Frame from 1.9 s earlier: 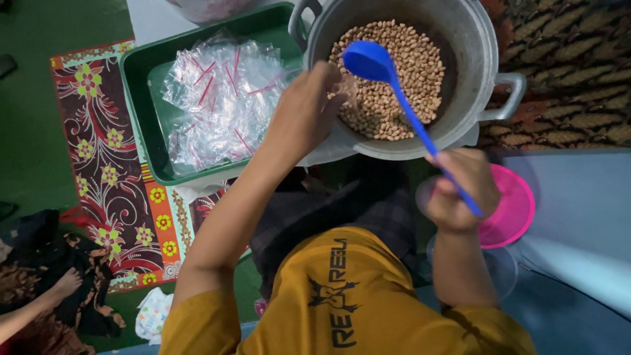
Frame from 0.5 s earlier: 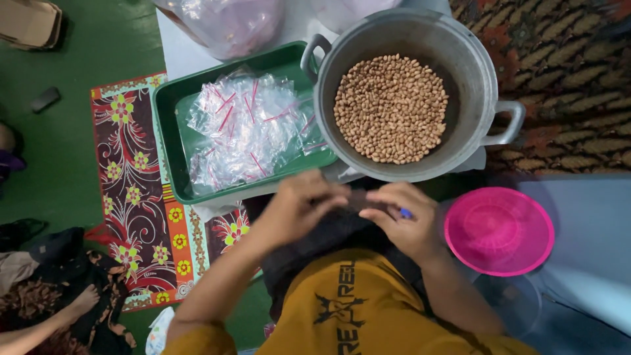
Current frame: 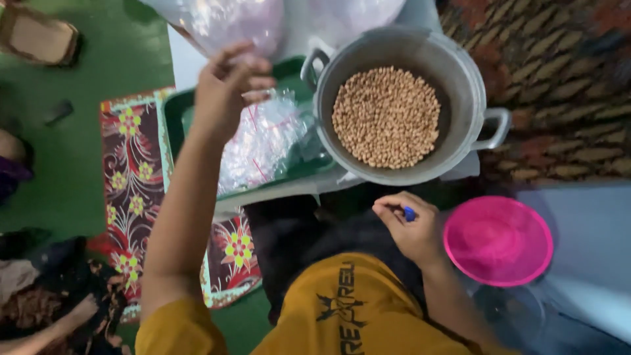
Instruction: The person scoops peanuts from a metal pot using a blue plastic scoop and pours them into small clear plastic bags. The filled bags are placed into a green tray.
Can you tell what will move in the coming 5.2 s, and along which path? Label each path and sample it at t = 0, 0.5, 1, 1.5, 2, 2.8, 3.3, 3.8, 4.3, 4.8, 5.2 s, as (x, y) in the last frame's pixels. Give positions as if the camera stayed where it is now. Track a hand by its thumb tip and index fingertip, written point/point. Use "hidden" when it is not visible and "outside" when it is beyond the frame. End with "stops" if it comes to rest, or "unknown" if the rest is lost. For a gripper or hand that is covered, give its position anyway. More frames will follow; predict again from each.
blue plastic scoop: (408, 214) (394, 217) (393, 216) (395, 219) (385, 224) (379, 215) (375, 221) (374, 217) (415, 233) (395, 124) (413, 121)
small clear zip bag: hidden hidden hidden hidden (348, 193) (348, 208) (339, 209) (347, 208) (333, 205) (317, 152) (339, 124)
left hand: (256, 60)/(254, 43) (278, 138)/(279, 117) (297, 117)/(299, 102) (272, 106)/(274, 106) (346, 214)/(343, 210) (342, 215)/(346, 213) (348, 219)/(345, 216) (345, 229)/(348, 226) (333, 219)/(332, 214) (313, 155)/(317, 146) (337, 133)/(337, 131)
right hand: (377, 204)/(378, 206) (363, 210)/(364, 211) (364, 211)/(365, 212) (368, 214)/(369, 215) (348, 225)/(357, 224) (352, 212)/(352, 210) (345, 220)/(351, 214) (356, 222)/(367, 228) (421, 234)/(405, 226) (410, 148)/(406, 138) (443, 145)/(436, 136)

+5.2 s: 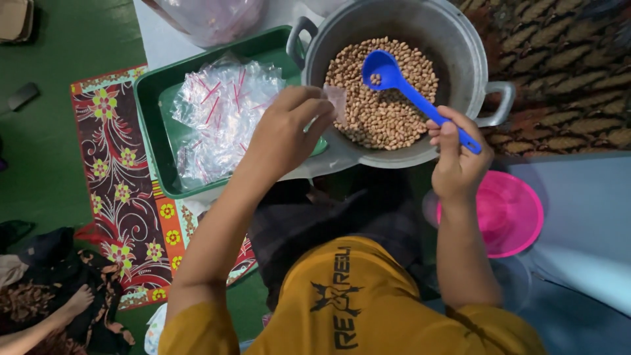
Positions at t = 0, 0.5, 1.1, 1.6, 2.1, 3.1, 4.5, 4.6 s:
blue plastic scoop: (414, 97) (419, 97) (401, 100) (403, 101) (411, 99) (383, 108) (388, 211) (405, 198)
small clear zip bag: (334, 103) (343, 101) (341, 97) (337, 101) (339, 102) (338, 102) (365, 182) (354, 169)
left hand: (332, 112)/(332, 110) (339, 114)/(341, 109) (340, 109)/(332, 86) (335, 110)/(331, 86) (337, 111)/(333, 89) (335, 111)/(328, 91) (358, 201)/(358, 200) (341, 167)/(340, 161)
right hand: (446, 122)/(438, 112) (452, 125)/(445, 114) (427, 154)/(422, 136) (431, 126)/(421, 116) (441, 129)/(432, 116) (414, 156)/(412, 143) (357, 198)/(356, 198) (363, 191)/(371, 180)

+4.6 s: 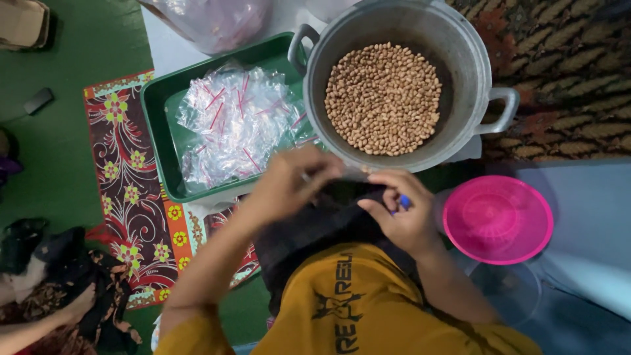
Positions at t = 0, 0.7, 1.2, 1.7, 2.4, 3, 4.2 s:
blue plastic scoop: (404, 202) (399, 196) (392, 196) (382, 202) (365, 211) (365, 219) (367, 207)
small clear zip bag: hidden hidden hidden hidden (189, 89) (327, 214) (332, 200)
left hand: (340, 171)/(340, 164) (266, 105)/(263, 92) (272, 117)/(271, 113) (270, 109)/(267, 120) (202, 88)/(189, 113) (319, 205)/(327, 203) (333, 215)/(329, 215)
right hand: (363, 195)/(371, 184) (368, 194)/(369, 188) (362, 195)/(363, 191) (353, 203)/(354, 198) (339, 216)/(336, 207) (336, 213)/(337, 208) (336, 214)/(342, 209)

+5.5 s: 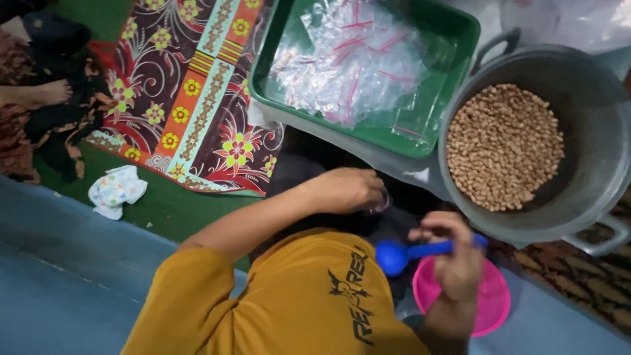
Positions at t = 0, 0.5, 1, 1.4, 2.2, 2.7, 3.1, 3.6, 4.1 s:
blue plastic scoop: (426, 250) (547, 174) (537, 165) (553, 169) (554, 173) (533, 167) (536, 258) (477, 256) (476, 252)
small clear zip bag: (380, 202) (382, 200) (437, 175) (486, 142) (482, 130) (485, 127) (491, 134) (461, 213) (450, 224)
left hand: (379, 209)/(380, 210) (379, 208)/(372, 205) (429, 185)/(426, 177) (475, 153)/(479, 145) (473, 140)/(470, 136) (472, 136)/(472, 118) (484, 144)/(494, 132) (457, 221)/(467, 220) (447, 222)/(447, 218)
right hand: (437, 234)/(429, 225) (559, 231)/(565, 217) (559, 221)/(561, 205) (577, 232)/(578, 216) (571, 234)/(574, 218) (531, 252)/(543, 234) outside/(599, 326) (448, 227)/(456, 224) (443, 221)/(449, 222)

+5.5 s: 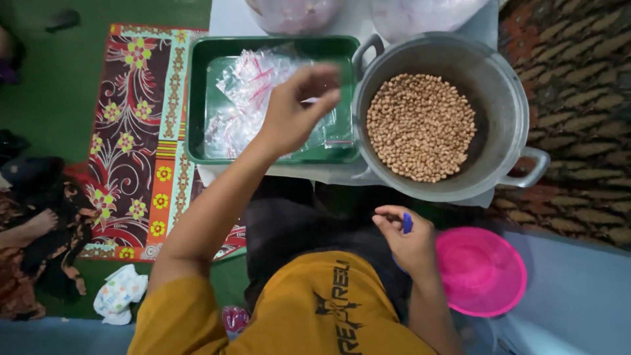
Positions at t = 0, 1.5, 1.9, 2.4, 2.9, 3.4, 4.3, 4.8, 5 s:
blue plastic scoop: (407, 223) (384, 220) (401, 215) (395, 209) (372, 204) (364, 213) (449, 144) (466, 142) (471, 140)
small clear zip bag: hidden (348, 216) (359, 201) (363, 184) (346, 197) (346, 215) (302, 154) (373, 121) (380, 125)
left hand: (338, 96)/(337, 71) (355, 223)/(350, 224) (343, 198)/(340, 196) (341, 183)/(346, 172) (348, 208)/(346, 191) (339, 238)/(334, 225) (299, 160)/(305, 152) (359, 127)/(361, 126) (373, 127)/(373, 127)
right hand: (377, 217)/(378, 213) (353, 215)/(355, 212) (378, 198)/(376, 201) (367, 199)/(375, 201) (349, 200)/(350, 204) (353, 218)/(366, 222) (462, 167)/(458, 156) (500, 178)/(493, 163) (501, 180)/(496, 165)

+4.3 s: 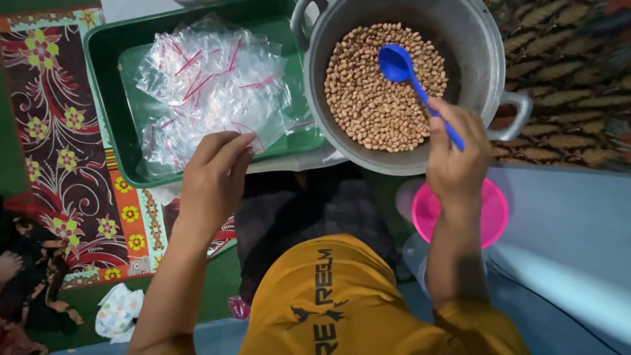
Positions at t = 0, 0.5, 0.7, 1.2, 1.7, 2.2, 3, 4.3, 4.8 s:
blue plastic scoop: (418, 91) (437, 82) (442, 80) (432, 85) (420, 81) (424, 82) (393, 94) (356, 213) (377, 185)
small clear zip bag: (250, 138) (323, 82) (334, 84) (336, 84) (337, 79) (337, 80) (335, 79) (325, 185) (267, 85)
left hand: (250, 146)/(253, 135) (308, 93)/(310, 91) (326, 88)/(326, 88) (331, 97)/(326, 72) (334, 88)/(327, 63) (332, 89)/(327, 63) (333, 91)/(326, 64) (324, 204)/(311, 206) (265, 76)/(267, 79)
right hand: (436, 116)/(430, 103) (480, 119)/(469, 102) (481, 121)/(473, 103) (477, 127)/(468, 109) (440, 131)/(438, 109) (458, 118)/(450, 101) (426, 159)/(427, 137) (323, 201)/(323, 202) (338, 183)/(341, 171)

